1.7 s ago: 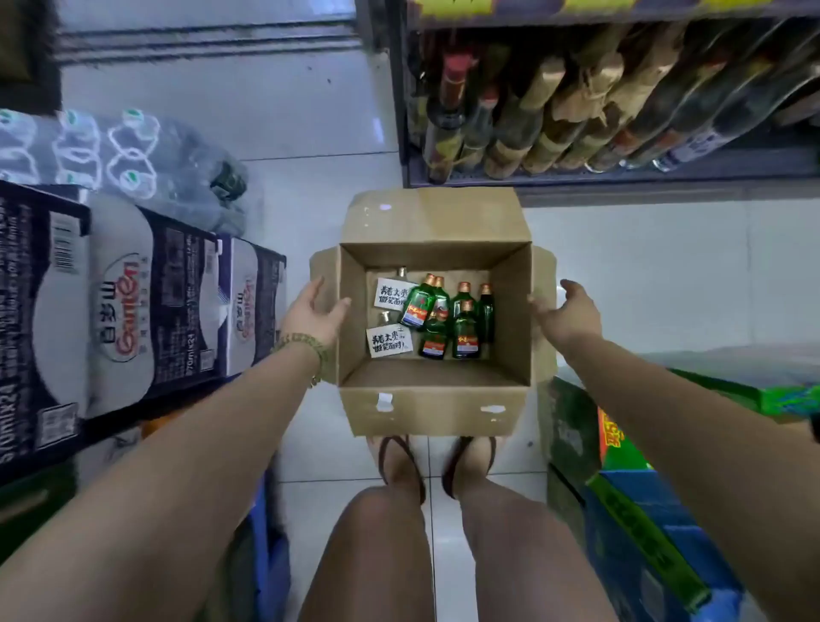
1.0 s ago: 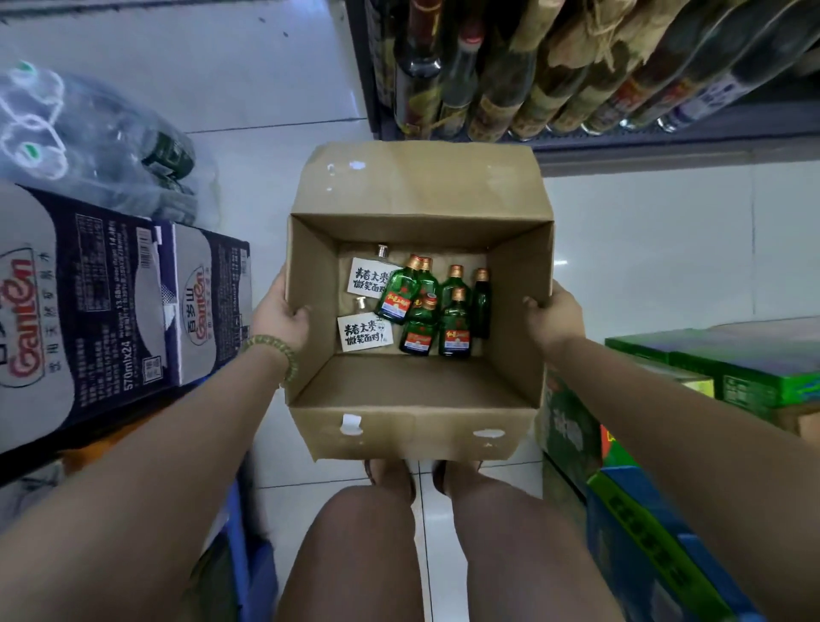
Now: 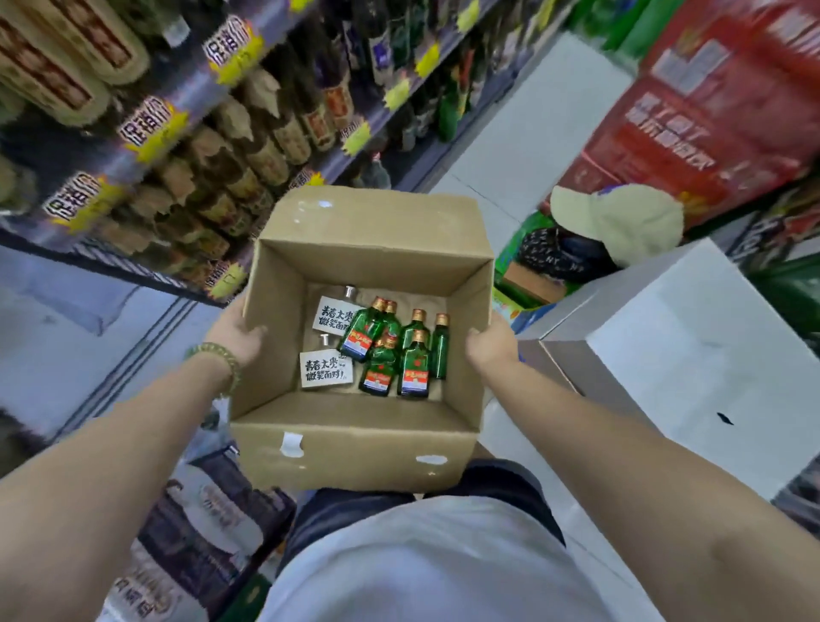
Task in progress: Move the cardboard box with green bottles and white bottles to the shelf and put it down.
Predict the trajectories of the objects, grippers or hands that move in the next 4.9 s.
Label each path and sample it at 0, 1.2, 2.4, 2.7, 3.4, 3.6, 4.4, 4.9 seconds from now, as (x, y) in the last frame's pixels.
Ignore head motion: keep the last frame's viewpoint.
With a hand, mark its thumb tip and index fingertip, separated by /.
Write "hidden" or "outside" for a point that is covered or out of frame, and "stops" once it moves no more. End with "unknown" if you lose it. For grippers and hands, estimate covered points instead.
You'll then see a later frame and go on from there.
open cardboard box: (366, 336) (393, 370) outside outside outside outside outside outside
left hand: (265, 325)/(261, 292) (369, 278)/(395, 262) (634, 562)/(663, 584) outside outside outside outside outside
right hand: (476, 330)/(475, 314) (434, 473)/(448, 469) outside outside outside outside outside outside

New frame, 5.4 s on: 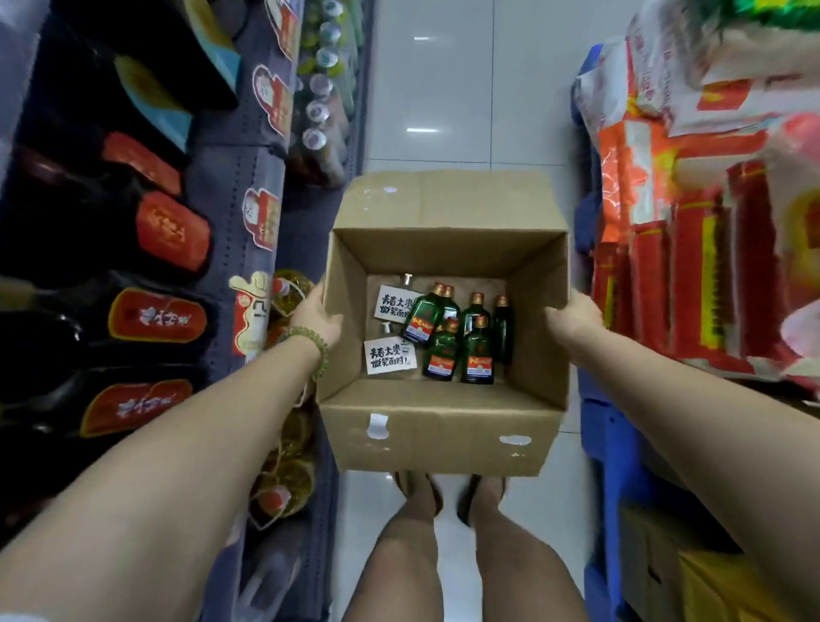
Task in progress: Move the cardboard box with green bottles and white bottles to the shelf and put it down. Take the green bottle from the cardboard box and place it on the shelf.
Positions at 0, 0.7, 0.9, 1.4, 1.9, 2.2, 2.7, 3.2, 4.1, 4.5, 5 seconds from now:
open cardboard box: (446, 321) (425, 286) (421, 287) (425, 293) (432, 299) stops
small green bottle: (443, 351) (443, 351) (443, 351) (443, 351) (443, 351) (443, 351) (443, 351) (429, 330) (415, 311) (393, 271) (105, 153)
small green bottle: (478, 353) (478, 353) (478, 353) (478, 353) (478, 353) (478, 353) (478, 353) (454, 332) (445, 311) (440, 259) outside
left hand: (341, 311)/(328, 278) (359, 282)/(354, 262) (356, 283)/(354, 265) (359, 287)/(354, 269) (377, 279)/(354, 243) (420, 299)/(410, 277) (432, 309)/(421, 296) (436, 312)/(430, 300) (419, 288)/(418, 280) (385, 237)/(378, 223) unknown
right hand: (548, 306)/(544, 299) (492, 276)/(488, 273) (488, 279)/(484, 276) (490, 283)/(490, 281) (473, 274)/(495, 242) (446, 297)/(462, 281) (449, 298)/(463, 294) (449, 300)/(461, 297) (439, 284)/(447, 278) (426, 219)/(427, 212) unknown

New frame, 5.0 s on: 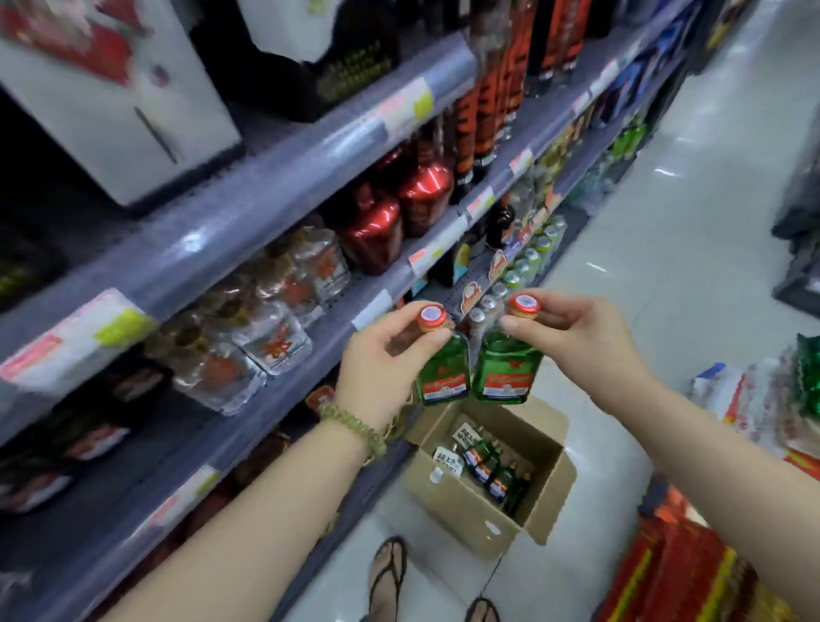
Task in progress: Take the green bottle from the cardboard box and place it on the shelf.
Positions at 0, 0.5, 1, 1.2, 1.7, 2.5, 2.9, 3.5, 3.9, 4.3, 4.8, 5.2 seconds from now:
small green bottle: (441, 364) (75, 485) outside outside (59, 500) (68, 472) (72, 471) (68, 458) stops
small green bottle: (507, 362) (181, 430) (63, 514) (78, 484) (111, 441) (127, 430) (128, 432) (123, 412) stops
left hand: (447, 334)/(446, 310) (135, 406)/(105, 375) outside outside (38, 468)/(5, 447) (48, 452)/(14, 431) (37, 454)/(5, 437) (128, 510)/(100, 485) (407, 411)/(406, 387) (478, 425)/(479, 412) (488, 442)/(484, 432) (496, 446)/(492, 436)
right hand: (501, 324)/(500, 309) (197, 367)/(181, 342) (22, 480)/(40, 435) (36, 463)/(51, 419) (57, 425)/(81, 393) (65, 424)/(80, 371) (74, 422)/(94, 382) (156, 436)/(173, 387) (442, 407)/(459, 389) (512, 448)/(526, 447) (504, 454)/(512, 461) (508, 456)/(514, 460)

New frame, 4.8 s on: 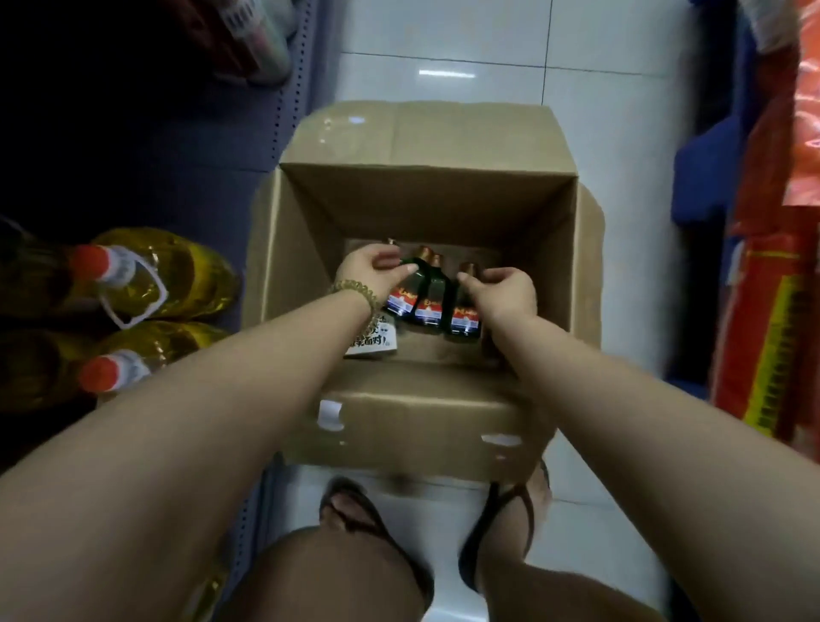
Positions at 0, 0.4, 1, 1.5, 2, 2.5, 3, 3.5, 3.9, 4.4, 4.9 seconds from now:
small green bottle: (407, 290) (407, 290) (407, 286) (333, 293) hidden hidden hidden hidden hidden hidden hidden
small green bottle: (466, 310) (466, 310) (457, 314) (431, 278) hidden hidden hidden hidden hidden hidden hidden
left hand: (416, 267)/(401, 251) (436, 259)/(422, 247) (422, 258)/(418, 244) (353, 244)/(344, 210) unknown
right hand: (458, 271)/(479, 273) (462, 263)/(475, 263) (460, 274)/(462, 273) (423, 232)/(430, 214) unknown

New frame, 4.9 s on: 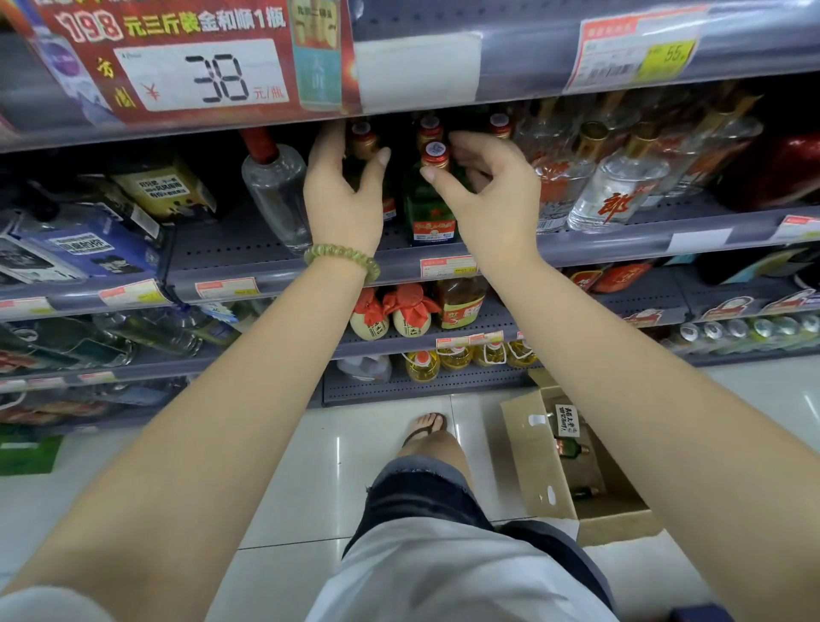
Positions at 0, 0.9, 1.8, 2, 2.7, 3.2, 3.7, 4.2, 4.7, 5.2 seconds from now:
small green bottle: (569, 448) (569, 448) (569, 448) (569, 448) (563, 453) (557, 452) (566, 448) (610, 430) (754, 394) (600, 282)
small green bottle: (583, 492) (583, 492) (583, 492) (583, 492) (596, 489) (565, 474) (569, 469) (630, 464) outside (750, 271)
left hand: (382, 149)/(356, 117) (716, 339)/(738, 322) (606, 449)/(606, 442) (598, 451)/(595, 441) (588, 454)/(587, 447) (584, 457)/(587, 454) (584, 453)/(589, 453) (624, 430)/(640, 431) (749, 385)/(791, 379) (599, 267)/(619, 230)
right hand: (427, 168)/(448, 138) (762, 398)/(803, 397) (615, 473)/(621, 491) (602, 470)/(610, 488) (592, 485)/(603, 492) (587, 479)/(585, 484) (586, 470)/(590, 476) (636, 462)/(646, 464) (800, 418)/outside (713, 277)/(743, 238)

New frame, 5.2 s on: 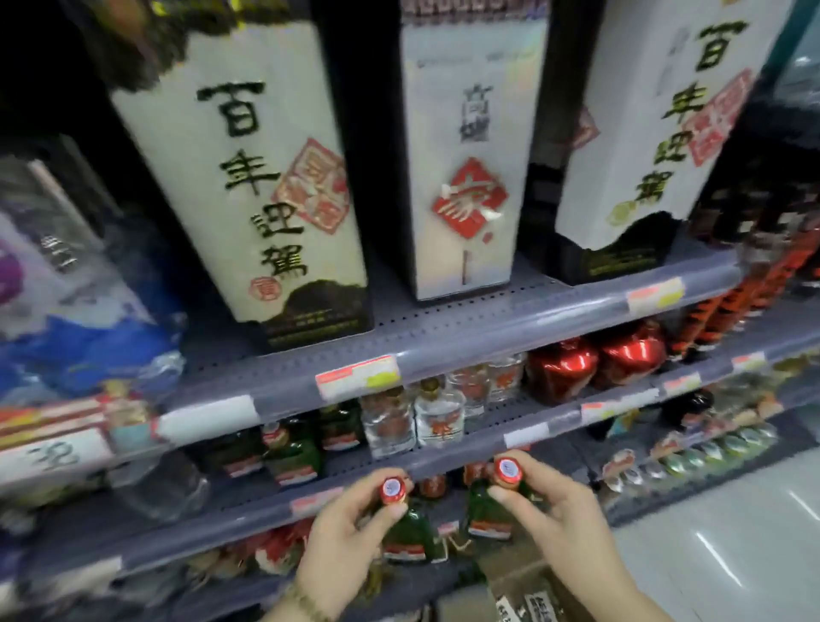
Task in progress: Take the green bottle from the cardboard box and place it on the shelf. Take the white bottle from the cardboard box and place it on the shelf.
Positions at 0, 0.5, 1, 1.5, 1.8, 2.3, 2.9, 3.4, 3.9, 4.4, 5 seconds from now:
small green bottle: (405, 526) (222, 516) (200, 485) (216, 483) (220, 483) (219, 484) (249, 484) hidden hidden hidden hidden
small green bottle: (492, 507) (326, 482) (319, 449) (315, 452) (315, 457) (318, 453) (343, 450) hidden hidden hidden hidden
left hand: (406, 508)/(408, 477) (211, 501)/(203, 470) (194, 463)/(176, 441) (213, 469)/(204, 439) (221, 465)/(212, 437) (220, 465)/(197, 440) (481, 525)/(484, 495) (598, 613)/(602, 593) (549, 599)/(544, 588) (525, 606)/(508, 595) outside/(497, 602)
right hand: (489, 503)/(489, 473) (328, 469)/(322, 437) (314, 438)/(316, 402) (313, 443)/(316, 411) (314, 444)/(320, 412) (323, 440)/(333, 401) (534, 512)/(546, 481) outside (575, 616)/(582, 621) (553, 613)/(560, 616) (544, 615)/(556, 617)

